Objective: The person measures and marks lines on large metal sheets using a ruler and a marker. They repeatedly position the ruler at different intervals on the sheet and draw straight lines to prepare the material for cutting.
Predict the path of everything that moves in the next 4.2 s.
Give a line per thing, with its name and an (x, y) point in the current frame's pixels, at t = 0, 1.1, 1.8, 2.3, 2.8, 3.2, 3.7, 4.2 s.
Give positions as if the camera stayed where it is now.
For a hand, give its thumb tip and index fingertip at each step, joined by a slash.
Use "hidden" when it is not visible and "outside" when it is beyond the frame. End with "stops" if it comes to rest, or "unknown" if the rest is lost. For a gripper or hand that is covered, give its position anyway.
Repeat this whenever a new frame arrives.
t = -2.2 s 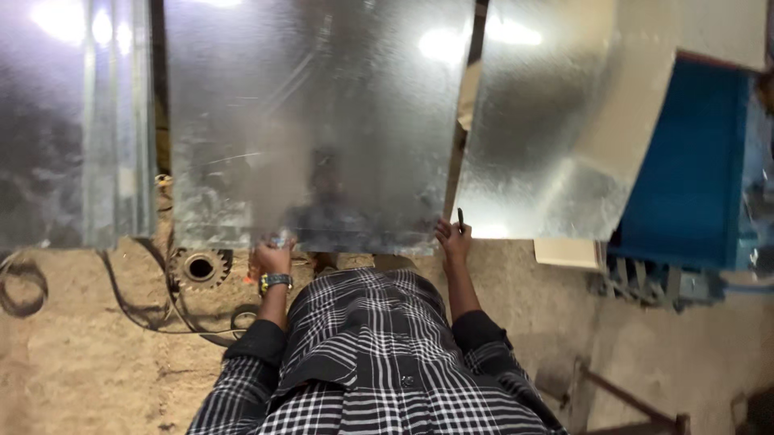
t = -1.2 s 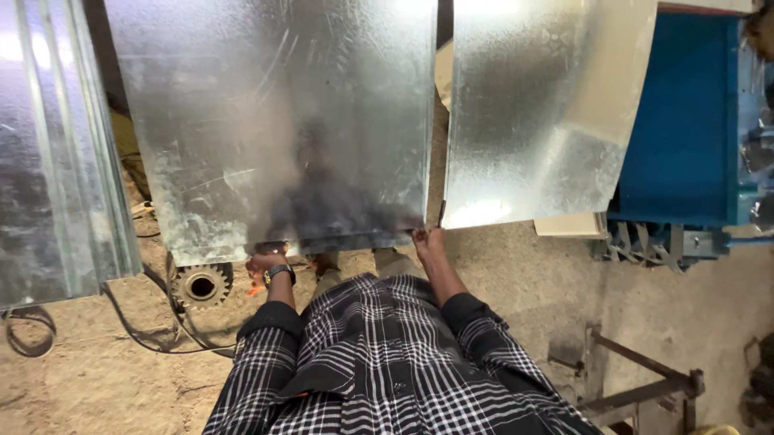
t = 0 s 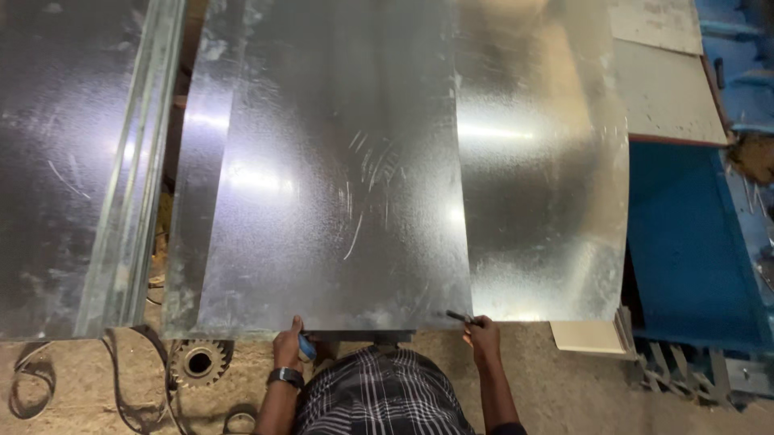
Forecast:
large galvanized metal sheet: (342, 163) (354, 253) stops
blue tape measure with orange strap: (306, 348) (379, 324) (368, 291) (375, 288) (376, 292) (366, 290) stops
black marker pen: (463, 318) (439, 337) (471, 308) (504, 307) (459, 331) (462, 325) (443, 320) (440, 320)
left hand: (301, 311)/(300, 334) (368, 334)/(369, 316) (305, 289)/(301, 285) (296, 288)/(292, 282) (289, 290)/(286, 285) (273, 287)/(267, 289) (266, 291)/(261, 290) (266, 290)/(260, 291)
right hand: (465, 317)/(466, 318) (429, 329)/(440, 329) (464, 296)/(471, 302) (496, 299)/(504, 301) (435, 312)/(437, 304) (432, 307)/(434, 303) (416, 302)/(417, 296) (414, 302)/(415, 295)

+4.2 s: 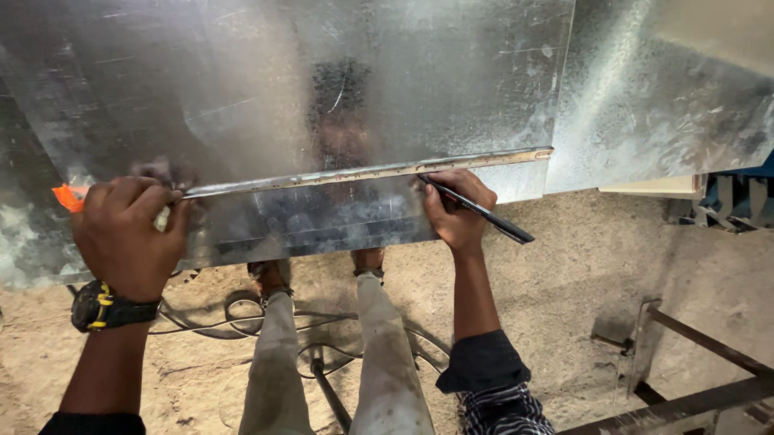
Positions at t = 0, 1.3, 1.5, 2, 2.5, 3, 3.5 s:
blue tape measure with orange strap: (348, 174) (348, 176) (347, 176) (350, 176) (361, 191) (370, 180) (371, 173)
black marker pen: (478, 209) (481, 209) (484, 208) (506, 230) (540, 216) (564, 197) (565, 195)
left hand: (180, 204)/(169, 207) (177, 206)/(165, 208) (176, 207)/(163, 207) (178, 207)/(164, 210) (153, 230)/(135, 227) (143, 219)/(121, 218) (139, 211)/(117, 206)
right hand: (430, 184)/(432, 174) (432, 186)/(434, 176) (431, 188)/(432, 178) (490, 187)/(493, 174) (561, 184)/(565, 171) (582, 169)/(581, 166) (583, 171)/(581, 167)

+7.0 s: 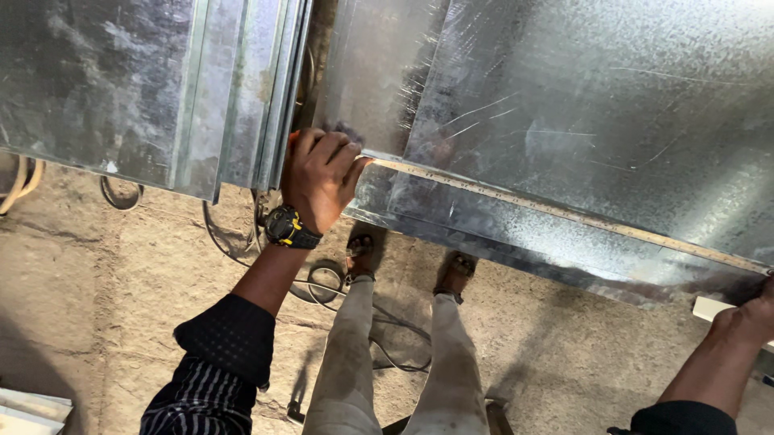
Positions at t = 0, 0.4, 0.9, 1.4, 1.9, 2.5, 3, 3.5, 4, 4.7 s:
blue tape measure with orange strap: (550, 209) (550, 210) (550, 211) (521, 206) (502, 205) (469, 197) (454, 197) (455, 199) (453, 196) (529, 213)
black marker pen: hidden hidden hidden (759, 325) (719, 308) (723, 314) (632, 306) (628, 309) (637, 312) (588, 293)
left hand: (364, 159)/(357, 148) (365, 159)/(357, 147) (366, 158)/(356, 146) (376, 165)/(360, 147) (329, 173)/(321, 165) (303, 174)/(305, 167) (283, 171)/(281, 166) (291, 171)/(286, 168) (279, 174)/(279, 167) (346, 175)/(337, 169)
right hand: outside outside outside (759, 269)/(767, 285) (733, 259)/(735, 272) (767, 285)/(765, 285) (609, 258)/(619, 259) (607, 255)/(615, 261) (614, 258)/(623, 263) (552, 246)/(559, 240)

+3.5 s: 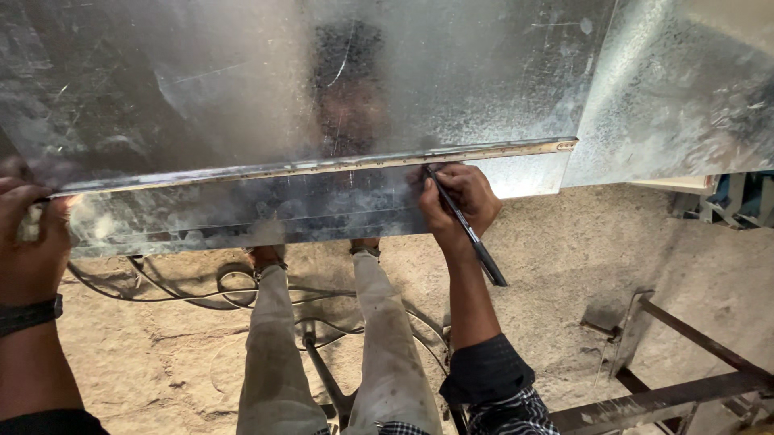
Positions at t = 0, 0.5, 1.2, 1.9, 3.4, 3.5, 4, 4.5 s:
blue tape measure with orange strap: (302, 167) (303, 164) (355, 158) (366, 159) stops
black marker pen: (467, 227) (478, 227) (411, 228) (390, 215) (395, 214) (398, 215) (399, 216) (386, 219)
left hand: (62, 206)/(48, 206) (55, 215)/(46, 208) (106, 191)/(85, 190) (153, 180)/(127, 174) (148, 183)/(122, 182) stops
right hand: (431, 177)/(439, 181) (442, 177)/(450, 180) (362, 190)/(363, 181) (339, 184)/(344, 173) (343, 180)/(344, 171) (342, 183)/(342, 172) (344, 182)/(344, 172) (335, 182)/(336, 172)

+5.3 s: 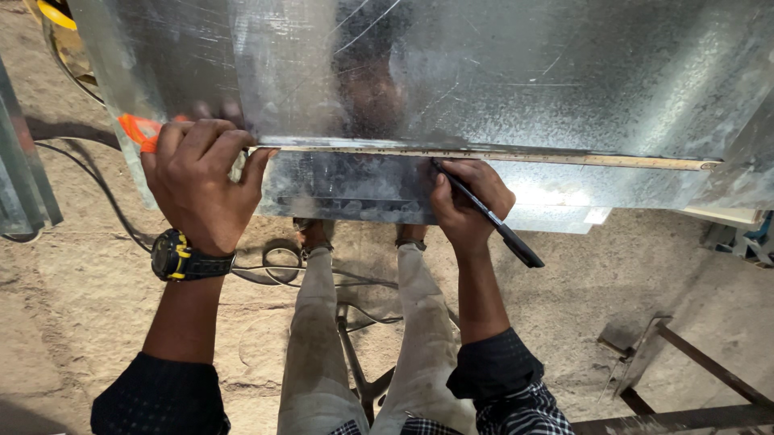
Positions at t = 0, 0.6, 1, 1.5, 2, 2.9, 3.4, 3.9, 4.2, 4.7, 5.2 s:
blue tape measure with orange strap: (469, 155) (471, 155) (469, 156) (454, 235) (413, 252) (415, 220) (330, 167) (326, 152) (322, 148) (318, 150) (328, 177)
black marker pen: (490, 216) (492, 216) (504, 222) (600, 275) (422, 334) (465, 310) (411, 219) (429, 208) (420, 201) (418, 202) (399, 240)
left hand: (265, 154)/(246, 152) (265, 155)/(246, 151) (265, 156)/(245, 152) (316, 230)/(296, 227) (405, 269)/(406, 261) (410, 189)/(426, 189) (304, 142)/(317, 170) (303, 132)/(313, 158) (296, 125)/(309, 154) (298, 129)/(309, 157) (298, 158)/(306, 180)
right hand: (443, 173)/(446, 163) (445, 174)/(450, 164) (454, 176)/(458, 167) (633, 235)/(653, 242) (416, 305)/(430, 305) (445, 272)/(429, 227) (406, 213)/(382, 182) (424, 198)/(402, 165) (420, 190)/(397, 157) (417, 193)/(395, 158) (383, 226)/(357, 187)

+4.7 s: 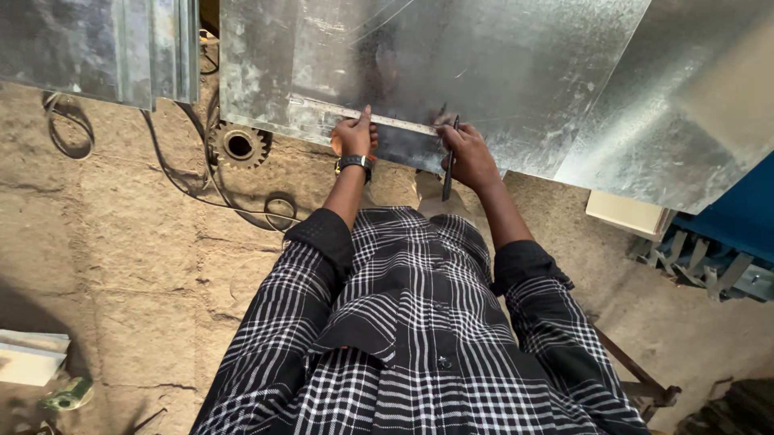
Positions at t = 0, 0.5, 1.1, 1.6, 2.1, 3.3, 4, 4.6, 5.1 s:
large galvanized metal sheet: (447, 79) (447, 79) (447, 79) (447, 79) (485, 36) (474, 23) (479, 29) (474, 46) (474, 46)
blue tape measure with orange strap: (385, 121) (391, 139) (355, 172) (325, 176) hidden (285, 158) (292, 155) stops
black marker pen: (450, 162) (435, 183) (468, 175) (480, 164) (580, 178) (565, 166) (489, 146) (442, 139) (441, 140)
left hand: (368, 105)/(370, 127) (368, 125)/(369, 141) (338, 139)/(354, 150) (318, 143)/(323, 152) (299, 112)/(292, 112) stops
right hand: (450, 156)/(441, 131) (426, 173)/(416, 144) (449, 148)/(439, 143) (479, 139)/(475, 125) (629, 147)/(621, 134) (570, 149)/(576, 153) (474, 126)/(462, 128) (419, 129)/(421, 124) (418, 131)/(419, 125)

